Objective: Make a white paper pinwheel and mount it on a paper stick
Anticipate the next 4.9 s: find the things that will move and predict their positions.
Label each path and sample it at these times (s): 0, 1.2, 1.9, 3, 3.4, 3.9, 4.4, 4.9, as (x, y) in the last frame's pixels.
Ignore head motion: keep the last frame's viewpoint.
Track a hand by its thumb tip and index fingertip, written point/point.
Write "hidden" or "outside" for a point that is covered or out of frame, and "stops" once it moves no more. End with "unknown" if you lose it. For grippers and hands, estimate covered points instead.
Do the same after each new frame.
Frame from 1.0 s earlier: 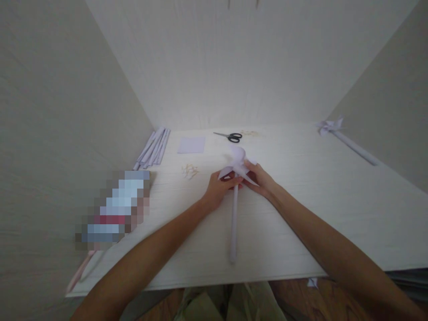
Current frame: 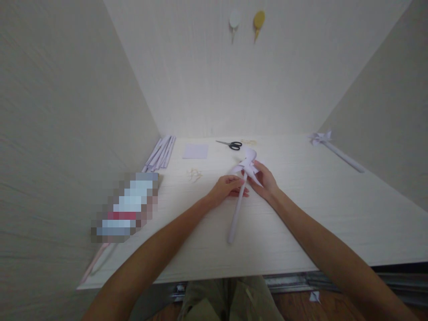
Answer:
white paper pinwheel on a paper stick: (245, 179) (220, 154) (223, 155) (222, 158) (227, 154) (294, 133) (310, 145) (308, 147)
left hand: (247, 183)/(245, 185) (229, 168)/(228, 166) (233, 172)/(228, 167) (234, 176)/(232, 169) (235, 177)/(234, 180) (235, 182)/(235, 184) stops
right hand: (253, 161)/(252, 162) (232, 186)/(236, 179) (230, 185)/(243, 189) (234, 179)/(236, 180) (247, 173)/(248, 175) (311, 153)/(311, 155) (323, 158)/(323, 159) (322, 160)/(322, 160)

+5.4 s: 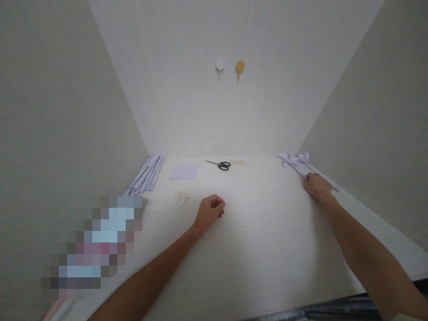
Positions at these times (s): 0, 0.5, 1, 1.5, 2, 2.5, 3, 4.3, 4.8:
left hand: (225, 203)/(224, 207) (225, 204)/(224, 207) (223, 206)/(222, 208) (223, 205)/(221, 207) (224, 200)/(217, 213) (221, 199)/(218, 206) (193, 175)/(192, 177) stops
right hand: (306, 178)/(306, 179) (307, 179)/(307, 180) (307, 179)/(310, 173) (261, 172)/(265, 183) (220, 193)/(229, 205) stops

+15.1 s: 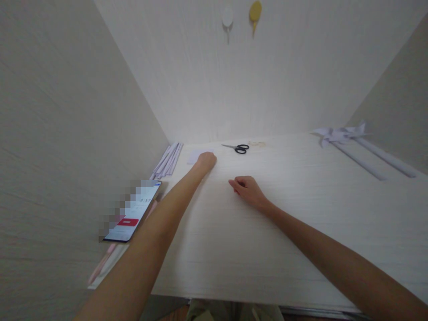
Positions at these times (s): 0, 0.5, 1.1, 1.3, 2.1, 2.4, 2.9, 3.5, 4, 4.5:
white square paper sheet: (197, 155) (204, 143) (218, 121) (234, 138) (242, 169) (234, 179) (234, 190) (233, 195) (242, 176) (240, 186)
left hand: (212, 160)/(212, 162) (205, 155)/(207, 156) (206, 124)/(206, 129) (218, 149)/(213, 155) (230, 181)/(226, 189) (221, 176)/(222, 182) (222, 176)/(222, 185) (217, 173)/(221, 176) (210, 171)/(216, 174) (225, 179)/(226, 181)
right hand: (230, 180)/(239, 192) (230, 180)/(238, 192) (231, 180)/(238, 192) (247, 168)/(245, 183) (253, 180)/(262, 190) (247, 189)/(257, 196) (254, 188)/(251, 173) (253, 193)/(248, 188) (263, 181)/(260, 174) (253, 191)/(251, 182)

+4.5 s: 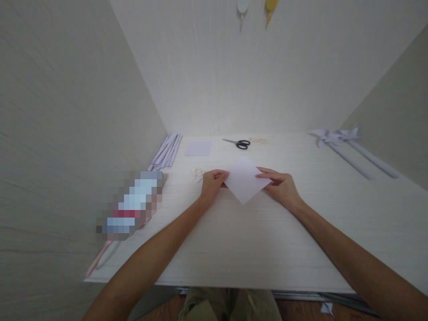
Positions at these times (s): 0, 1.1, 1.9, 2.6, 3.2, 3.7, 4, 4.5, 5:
white square paper sheet: (245, 180) (241, 175) (246, 203) (256, 214) (256, 214) (258, 213) (263, 208) (261, 207) (239, 185)
left hand: (230, 173)/(231, 175) (233, 169)/(234, 171) (249, 186)/(247, 187) (258, 196)/(259, 197) (258, 196)/(257, 200) (259, 198)/(255, 205) (261, 199)/(255, 205) (260, 199)/(257, 201) (228, 169)/(229, 169)
right hand: (258, 185)/(256, 177) (246, 189)/(243, 187) (256, 177)/(252, 181) (254, 184)/(254, 185) (253, 184)/(258, 189) (257, 183)/(264, 189) (262, 176)/(267, 184) (256, 180)/(260, 187) (256, 180)/(258, 186)

